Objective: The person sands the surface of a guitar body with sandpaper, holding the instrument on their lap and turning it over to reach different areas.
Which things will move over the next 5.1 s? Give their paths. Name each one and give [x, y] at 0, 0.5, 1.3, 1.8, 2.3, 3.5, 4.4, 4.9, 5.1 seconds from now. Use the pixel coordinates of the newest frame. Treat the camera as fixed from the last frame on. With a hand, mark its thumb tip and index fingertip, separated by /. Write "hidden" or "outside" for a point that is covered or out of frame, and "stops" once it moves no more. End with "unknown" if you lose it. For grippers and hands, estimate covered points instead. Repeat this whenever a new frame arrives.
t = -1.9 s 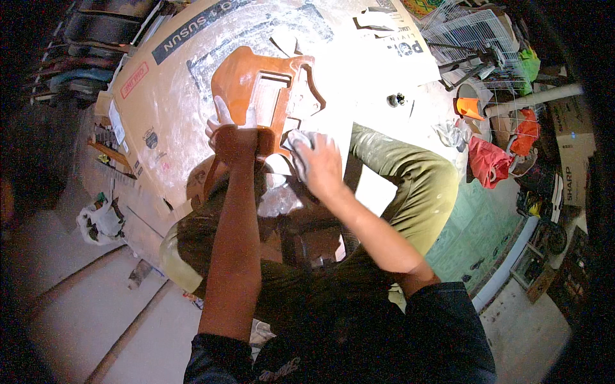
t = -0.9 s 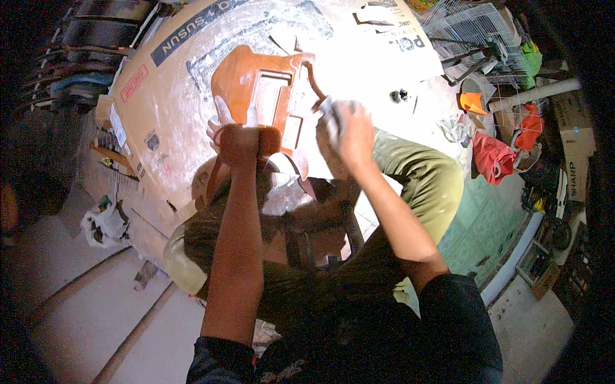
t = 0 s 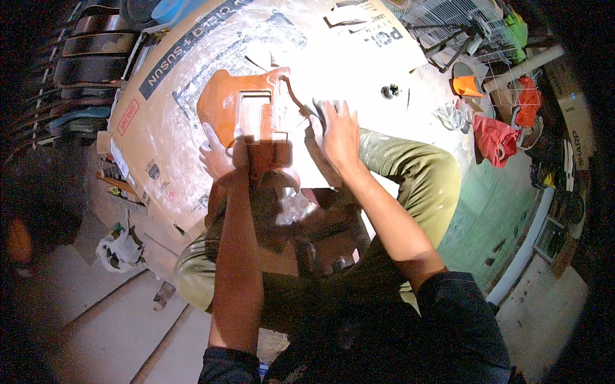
grey sandpaper block: [323, 114] [317, 131] [314, 127] [343, 73] [374, 73] [313, 127] [310, 118] [301, 131] [298, 149]
left hand: [241, 130]/[203, 124] [235, 136]/[202, 125] [235, 136]/[201, 124] [236, 129]/[203, 126] [299, 127]/[284, 123] [262, 125]/[237, 114] [254, 125]/[234, 115] [250, 131]/[237, 115] [249, 128]/[237, 114]
right hand: [323, 126]/[319, 104] [323, 139]/[314, 119] [312, 132]/[315, 116] [337, 76]/[349, 61] [367, 74]/[375, 56] [307, 129]/[320, 118] [308, 129]/[304, 117] [307, 142]/[299, 135] [305, 157]/[295, 147]

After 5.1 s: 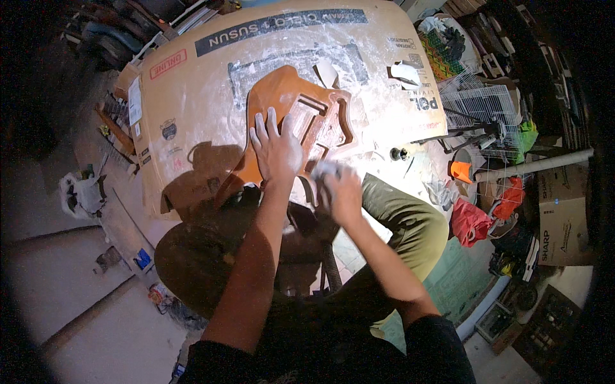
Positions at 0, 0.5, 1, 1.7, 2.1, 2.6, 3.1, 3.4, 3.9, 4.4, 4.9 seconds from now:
orange wooden guitar body: [290, 130] [290, 129] [291, 127] [291, 125] [289, 126] [290, 126] [289, 125] [295, 124] [270, 107] [276, 120] [268, 114]
grey sandpaper block: [325, 173] [322, 192] [327, 162] [328, 165] [323, 209] [328, 180] [312, 196] [312, 182] [318, 217] [328, 225] [320, 215]
left hand: [289, 134]/[284, 116] [290, 137]/[290, 116] [292, 137]/[292, 112] [291, 137]/[293, 112] [289, 136]/[291, 114] [287, 137]/[288, 113] [283, 132]/[284, 108] [284, 128]/[293, 105] [281, 123]/[278, 100] [287, 185]/[293, 160] [279, 169]/[284, 139]
right hand: [327, 182]/[323, 170] [320, 202]/[320, 186] [326, 186]/[327, 175] [323, 185]/[328, 178] [318, 206]/[324, 197] [319, 194]/[328, 186] [310, 201]/[308, 188] [319, 192]/[316, 176] [309, 227]/[320, 209] [315, 233]/[332, 217] [311, 220]/[327, 206]

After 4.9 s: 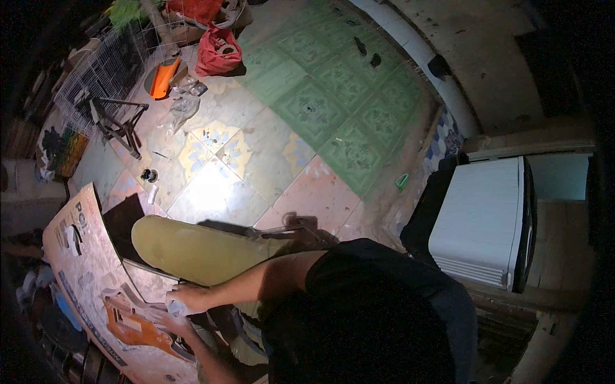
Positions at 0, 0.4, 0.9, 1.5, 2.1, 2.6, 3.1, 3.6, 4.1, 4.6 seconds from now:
grey sandpaper block: [177, 306] [180, 304] [188, 301] [188, 299] [187, 299] [184, 287] [158, 281] [143, 251] [129, 232] [118, 250]
left hand: [174, 306]/[152, 308] [167, 303]/[146, 312] [186, 303]/[157, 308] [195, 306]/[165, 307] [172, 329]/[157, 342] [171, 297]/[162, 315] [218, 258]/[220, 260] [245, 257]/[246, 256] [228, 269]/[235, 266] [212, 274]/[214, 275]
right hand: [181, 314]/[169, 302] [183, 316]/[174, 306] [190, 312]/[181, 301] [190, 311]/[181, 301] [191, 308]/[181, 296] [187, 296]/[176, 284] [157, 288]/[149, 273] [141, 258]/[138, 244] [127, 237]/[123, 222] [118, 259]/[112, 245]

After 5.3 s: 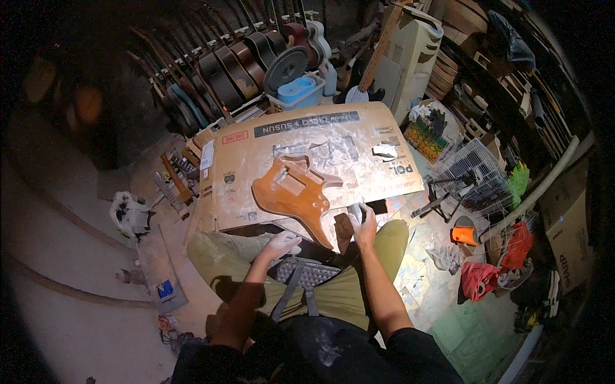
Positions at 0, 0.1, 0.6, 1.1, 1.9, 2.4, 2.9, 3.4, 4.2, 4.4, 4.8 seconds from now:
grey sandpaper block: [356, 213] [359, 214] [350, 219] [332, 198] [331, 189] [333, 193] [318, 206] [336, 186] [326, 201] [333, 203] [322, 205]
left hand: [300, 240]/[298, 242] [300, 238]/[298, 241] [292, 221]/[288, 219] [291, 194]/[276, 176] [297, 216]/[283, 178] [297, 215]/[285, 178] [295, 216]/[282, 180] [300, 214]/[286, 177] [297, 216]/[283, 180] stops
right hand: [351, 215]/[363, 205] [353, 215]/[364, 205] [345, 222]/[354, 209] [332, 202]/[333, 189] [329, 200]/[331, 196] [334, 200]/[334, 195] [325, 203]/[324, 197] [340, 195]/[340, 189] [330, 206]/[330, 196] [324, 209]/[327, 201] [325, 204]/[326, 199]

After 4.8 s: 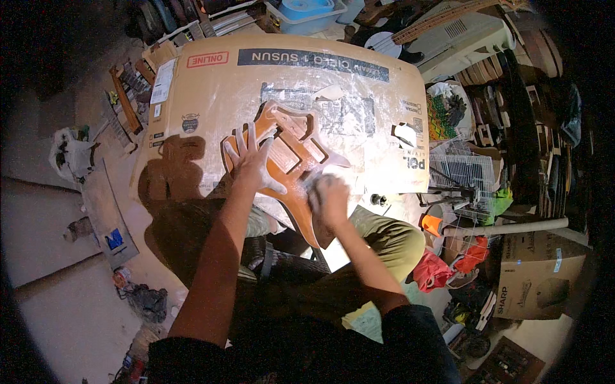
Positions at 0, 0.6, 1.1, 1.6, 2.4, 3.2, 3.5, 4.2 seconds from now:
grey sandpaper block: [317, 184] [326, 178] [334, 175] [335, 176] [334, 172] [338, 170] [388, 179] [369, 219]
left hand: [281, 194]/[271, 135] [281, 191]/[271, 135] [282, 193]/[272, 135] [281, 194]/[271, 135] [280, 193]/[270, 135] [280, 192]/[272, 136] [279, 190]/[274, 130] [288, 184]/[257, 143]
right hand: [322, 185]/[324, 178] [328, 184]/[332, 173] [333, 182]/[337, 170] [329, 184]/[336, 173] [326, 181]/[333, 172] [334, 176]/[343, 171] [383, 177]/[393, 175] [377, 218]/[377, 208]

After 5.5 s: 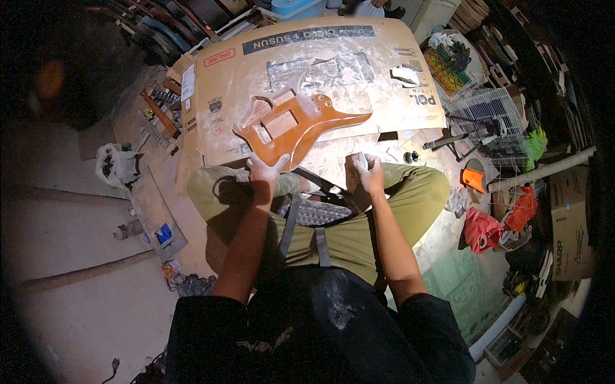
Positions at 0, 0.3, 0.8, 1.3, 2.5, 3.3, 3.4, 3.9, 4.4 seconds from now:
orange wooden guitar body: [288, 128] [286, 127] [306, 124] stops
left hand: [288, 158]/[260, 153] [272, 149]/[258, 153] [305, 165]/[287, 158] [280, 146]/[246, 138] [279, 149]/[254, 142] [278, 149]/[254, 142] [278, 149]/[254, 142] [277, 149]/[253, 142] [336, 166]/[332, 154]

